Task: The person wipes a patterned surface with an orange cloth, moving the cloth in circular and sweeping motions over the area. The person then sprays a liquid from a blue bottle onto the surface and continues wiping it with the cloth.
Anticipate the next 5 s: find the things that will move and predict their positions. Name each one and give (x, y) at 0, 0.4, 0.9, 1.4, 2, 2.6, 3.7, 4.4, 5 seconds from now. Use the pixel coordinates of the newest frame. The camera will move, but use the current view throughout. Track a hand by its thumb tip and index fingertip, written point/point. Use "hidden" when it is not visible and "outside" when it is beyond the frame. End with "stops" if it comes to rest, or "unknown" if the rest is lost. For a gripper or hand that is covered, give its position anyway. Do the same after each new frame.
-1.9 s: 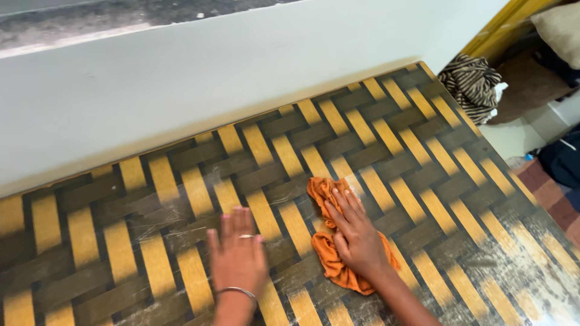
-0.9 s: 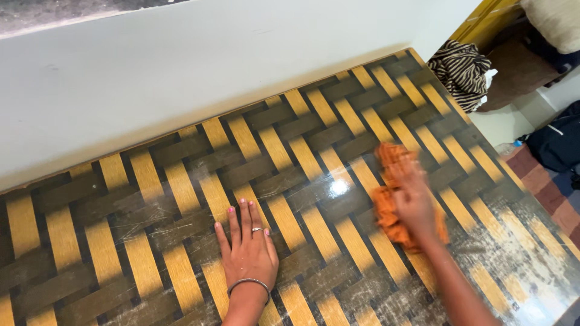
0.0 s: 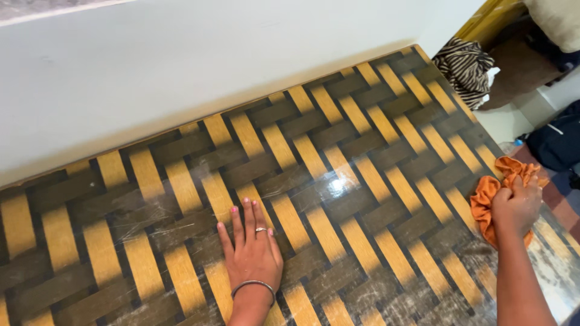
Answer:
orange cloth: (506, 199) (349, 170) (263, 182) (367, 172) (157, 258) (337, 185) (247, 211) outside (256, 181)
left hand: (270, 230)/(253, 200) (272, 228)/(251, 198) (180, 248)/(151, 224) (180, 249)/(151, 222) (118, 325)/(77, 311) outside/(54, 324) outside outside outside
right hand: (507, 185)/(513, 173) (323, 158)/(325, 138) (244, 184)/(232, 155) (360, 159)/(365, 130) (126, 274)/(110, 246) (314, 175)/(317, 151) (222, 208)/(221, 177) outside (244, 174)/(246, 145)

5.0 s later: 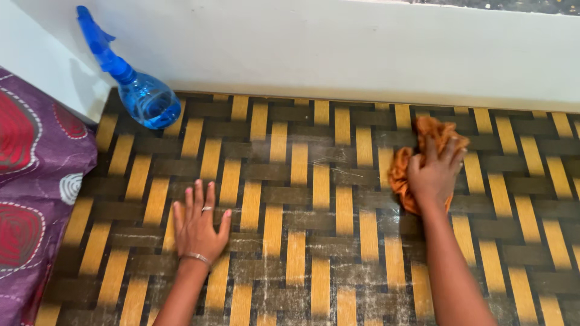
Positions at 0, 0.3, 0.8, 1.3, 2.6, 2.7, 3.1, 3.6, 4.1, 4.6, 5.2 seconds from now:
orange cloth: (426, 165) (376, 150) (288, 177) (479, 188) (403, 165) (379, 164) (200, 210) (323, 151) (219, 178) (163, 212) (119, 254)
left hand: (229, 210)/(210, 181) (236, 202)/(219, 174) (237, 204)/(219, 175) (234, 217)/(215, 187) (177, 238)/(161, 212) (177, 238)/(161, 212) (174, 239)/(162, 212) (173, 240)/(160, 214) (171, 243)/(149, 217) (127, 265)/(104, 241) (107, 277)/(62, 267)
right hand: (418, 155)/(431, 131) (361, 139)/(373, 109) (270, 176)/(266, 147) (470, 176)/(484, 155) (397, 149)/(412, 126) (370, 148)/(386, 117) (182, 211)/(173, 183) (313, 142)/(316, 120) (199, 178)/(197, 159) (153, 208)/(138, 187) (99, 264)/(85, 239)

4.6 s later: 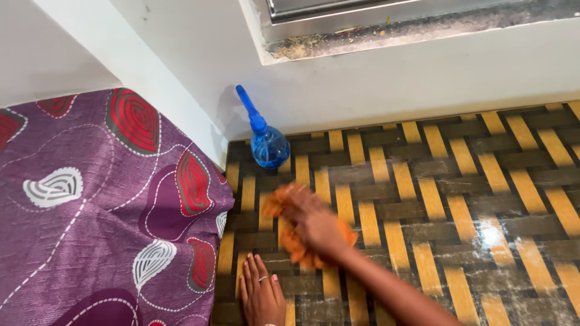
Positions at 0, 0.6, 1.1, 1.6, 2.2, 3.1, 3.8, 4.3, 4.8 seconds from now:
orange cloth: (305, 226) (278, 263) (263, 204) (274, 284) (487, 188) (343, 219) (344, 226) (314, 234) (478, 178)
blue spray bottle: (265, 137) (265, 137) (265, 137) (265, 137) (265, 137) (268, 134) (284, 300) (286, 299) (373, 286)
left hand: (274, 276)/(255, 256) (259, 287)/(225, 280) (250, 300)/(218, 288) (255, 303)/(225, 289) (307, 222)/(287, 193) (273, 109)/(245, 93) (287, 287)/(278, 260) (286, 274)/(276, 257) (382, 266)/(370, 239)
right hand: (298, 223)/(283, 207) (265, 272)/(251, 252) (246, 210)/(238, 194) (263, 302)/(243, 281) (483, 179)/(481, 162) (337, 222)/(328, 206) (330, 222)/(326, 195) (304, 232)/(298, 214) (472, 167)/(475, 142)

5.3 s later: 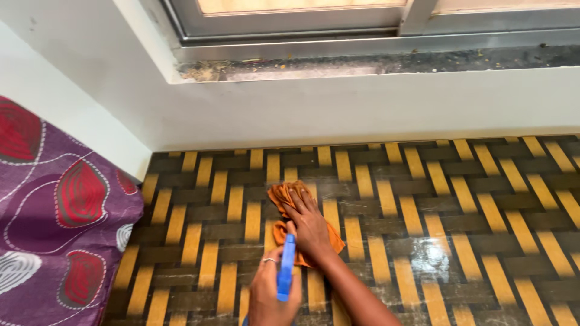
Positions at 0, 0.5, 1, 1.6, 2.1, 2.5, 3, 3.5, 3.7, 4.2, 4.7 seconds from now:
orange cloth: (303, 224) (420, 185) (437, 208) (535, 186) (464, 181) (550, 168) (551, 224) outside outside outside outside
blue spray bottle: (279, 292) (378, 272) (417, 270) (472, 259) (482, 239) (525, 240) (544, 275) (527, 263) (536, 252) (555, 278) (532, 309)
left hand: (292, 273)/(285, 245) (395, 252)/(385, 234) (442, 249)/(435, 223) (511, 245)/(505, 223) (518, 220)/(511, 199) (575, 227)/(559, 206) outside/(571, 249) (542, 249)/(534, 236) (548, 243)/(541, 223) (557, 262)/(548, 251) (539, 296)/(533, 283)
right hand: (291, 222)/(286, 204) (417, 178)/(416, 167) (426, 201)/(423, 180) (536, 176)/(535, 165) (458, 185)/(449, 174) (546, 157)/(544, 146) (548, 225)/(535, 204) outside outside outside (577, 231)/(579, 211)

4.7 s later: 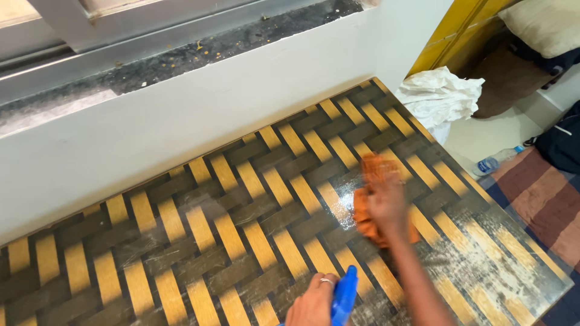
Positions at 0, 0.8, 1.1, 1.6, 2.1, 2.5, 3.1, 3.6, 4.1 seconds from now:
orange cloth: (382, 199) (317, 236) (249, 268) outside outside outside outside outside (5, 305)
blue spray bottle: (342, 306) outside outside outside outside outside outside outside outside
left hand: (337, 296)/(336, 279) outside outside outside outside outside outside outside outside
right hand: (374, 195)/(370, 176) (307, 231)/(301, 209) (239, 267)/(230, 244) outside outside outside outside outside outside

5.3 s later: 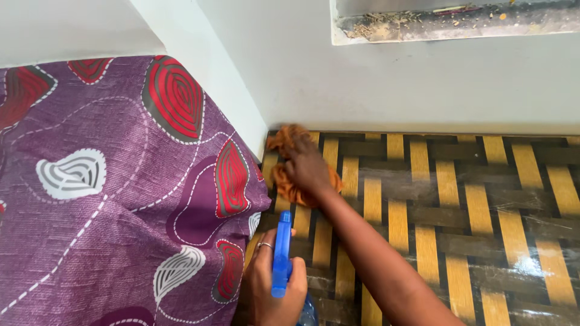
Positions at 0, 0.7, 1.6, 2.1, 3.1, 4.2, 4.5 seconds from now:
orange cloth: (299, 167) (451, 175) (361, 174) (494, 167) (449, 174) (471, 183) (542, 179)
blue spray bottle: (288, 286) (304, 234) (293, 154) (286, 158) (288, 165) stops
left hand: (288, 257)/(285, 229) (309, 206)/(308, 180) (297, 126)/(292, 104) (312, 161)/(269, 148) (384, 194)/(368, 172) (401, 187)/(391, 163) (401, 187)/(390, 164)
right hand: (287, 163)/(284, 146) (446, 159)/(456, 144) (344, 164)/(345, 143) (492, 154)/(494, 139) (443, 164)/(438, 139) (458, 172)/(460, 147) (534, 166)/(529, 142)

